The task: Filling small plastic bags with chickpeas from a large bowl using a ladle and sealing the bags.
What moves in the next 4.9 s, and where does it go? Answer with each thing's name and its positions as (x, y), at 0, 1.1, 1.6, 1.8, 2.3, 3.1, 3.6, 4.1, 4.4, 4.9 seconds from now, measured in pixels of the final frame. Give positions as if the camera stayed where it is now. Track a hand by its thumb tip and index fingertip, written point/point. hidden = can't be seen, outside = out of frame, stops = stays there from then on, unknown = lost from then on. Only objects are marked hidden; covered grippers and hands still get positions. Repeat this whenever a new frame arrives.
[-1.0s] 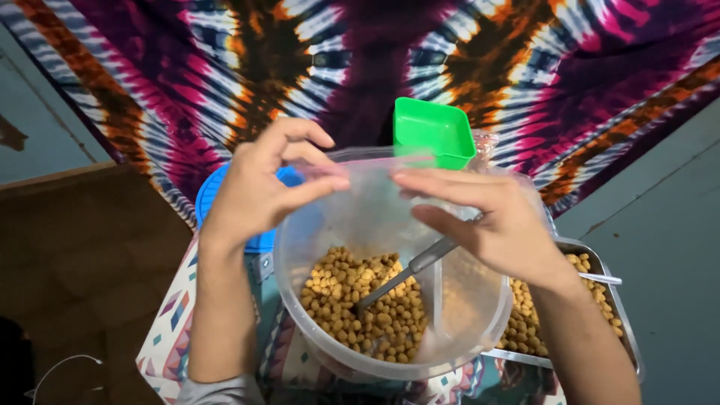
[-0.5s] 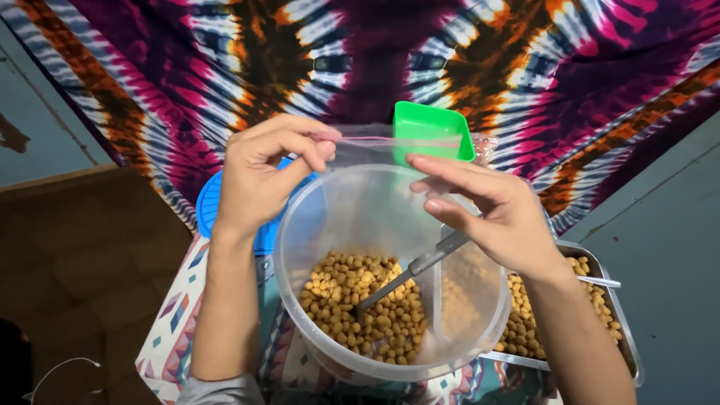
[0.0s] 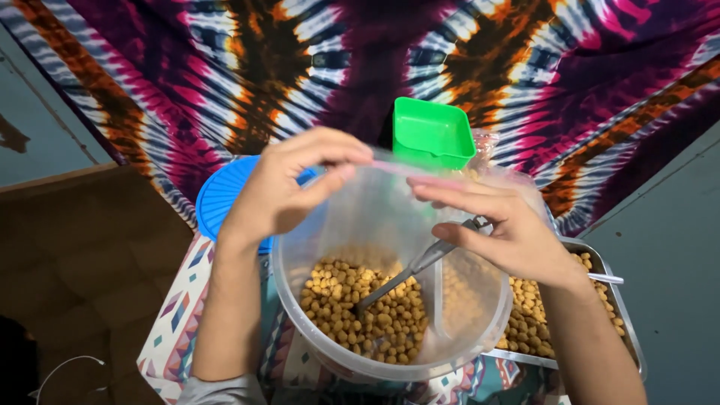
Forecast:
clear zip bag with pink seal: (388, 219) (389, 185) (384, 158) (383, 152) (409, 195) (450, 134) (644, 92) (515, 194) stops
left hand: (352, 168)/(369, 161) (357, 179)/(367, 139) (348, 175)/(344, 113) (346, 169)/(337, 102) (367, 212)/(387, 172) (354, 207)/(367, 176) (319, 189)/(325, 161) (299, 155)/(312, 152) (292, 155)/(307, 151) (287, 150)/(301, 142)
right hand: (439, 231)/(414, 192) (444, 241)/(415, 210) (440, 234)/(429, 231) (447, 239)/(433, 232) (452, 193)/(439, 149) (473, 177)/(515, 104) (641, 106)/(706, 83) (530, 198)/(530, 179) (527, 202)/(516, 173) (491, 195)/(498, 185)

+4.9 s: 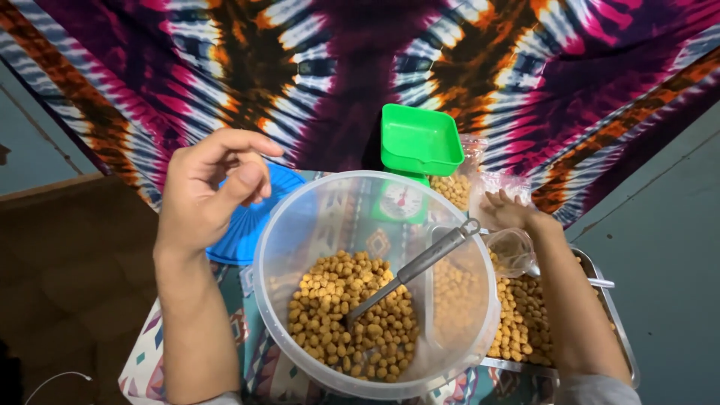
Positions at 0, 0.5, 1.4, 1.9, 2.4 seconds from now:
left hand: (260, 162)/(277, 154) (247, 167)/(265, 152) (379, 219)/(395, 75) (382, 186)/(377, 65) (208, 195)/(161, 193)
right hand: (479, 201)/(486, 190) (494, 210)/(503, 221) (469, 187)/(454, 267) (421, 298)/(370, 299) (452, 304)/(459, 235)

